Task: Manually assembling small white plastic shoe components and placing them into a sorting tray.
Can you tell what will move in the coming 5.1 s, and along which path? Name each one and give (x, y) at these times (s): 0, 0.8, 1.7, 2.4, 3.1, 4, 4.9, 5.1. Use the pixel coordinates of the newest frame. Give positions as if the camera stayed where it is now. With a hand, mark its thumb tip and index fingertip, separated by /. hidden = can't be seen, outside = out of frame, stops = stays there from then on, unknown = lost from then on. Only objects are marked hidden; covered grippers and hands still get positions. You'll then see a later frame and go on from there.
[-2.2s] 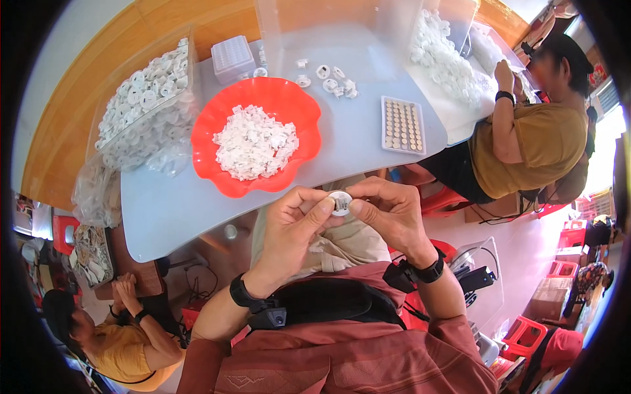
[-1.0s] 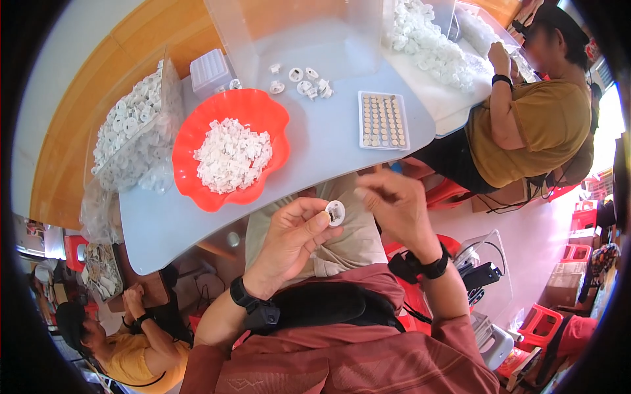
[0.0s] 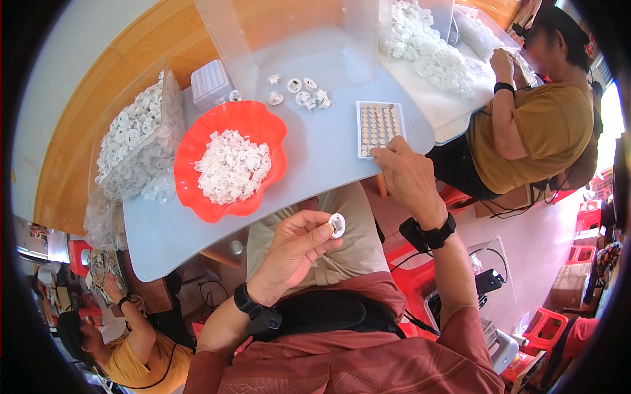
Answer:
small metal button cell: hidden (349, 211) (337, 229) (340, 233) hidden hidden hidden hidden
small metal button cell: hidden hidden hidden hidden hidden (365, 154) (332, 232) (335, 232)
right hand: (387, 161)/(379, 156) (354, 215)/(351, 204) (352, 230)/(345, 224) (349, 235)/(347, 230) (353, 225)/(352, 217) (375, 162)/(370, 156) (343, 236)/(337, 230) (343, 234)/(341, 226)

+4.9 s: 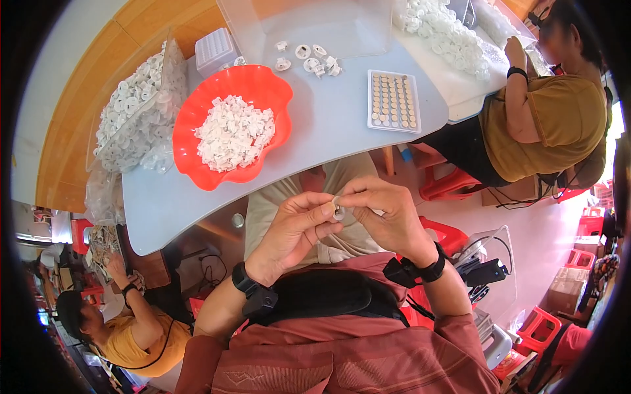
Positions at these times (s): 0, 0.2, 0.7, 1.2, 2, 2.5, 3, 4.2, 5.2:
thin pale stick tool: (378, 212) (373, 209) (373, 222) (375, 219) (374, 224) (377, 217) hidden (370, 215) (368, 227)
left hand: (326, 206)/(333, 198) (326, 206)/(335, 198) (325, 206)/(334, 198) (327, 207)/(336, 199) (327, 207)/(338, 200) (331, 209)/(338, 201) (334, 209)/(341, 203) (331, 221)/(336, 213) (329, 221)/(336, 213)
right hand: (349, 209)/(342, 202) (349, 207)/(347, 198) (352, 214)/(347, 204) (350, 216)/(350, 207) (355, 212)/(357, 215) (351, 215)/(356, 213) (355, 212)/(355, 211) (346, 219)/(345, 209) (347, 224)/(343, 215)

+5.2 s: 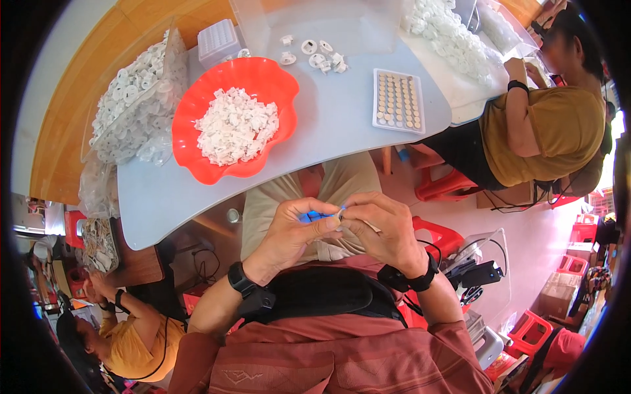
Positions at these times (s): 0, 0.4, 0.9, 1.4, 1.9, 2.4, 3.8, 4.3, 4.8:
round white plastic housing: (339, 214) (331, 212) (316, 212) (300, 215) (295, 213) (302, 211) (313, 200) (313, 200) (319, 205)
thin pale stick tool: (371, 227) (352, 226) (286, 152) hidden hidden hidden hidden hidden hidden
small white plastic insert: hidden hidden hidden hidden (234, 119) (270, 118) (324, 168) (325, 193) (322, 205)
left hand: (333, 220)/(339, 211) (324, 215)/(332, 207) (304, 214)/(312, 206) (290, 219)/(296, 209) (285, 215)/(294, 206) (292, 215)/(299, 205) (299, 201)/(307, 190) (298, 201)/(305, 190) (302, 205)/(310, 195)
right hand: (350, 222)/(347, 213) (337, 230)/(334, 219) (275, 155)/(268, 142) (260, 139)/(251, 130) (242, 122)/(243, 122) (276, 123)/(269, 110) (329, 171)/(325, 161) (329, 196)/(328, 186) (330, 206)/(326, 196)

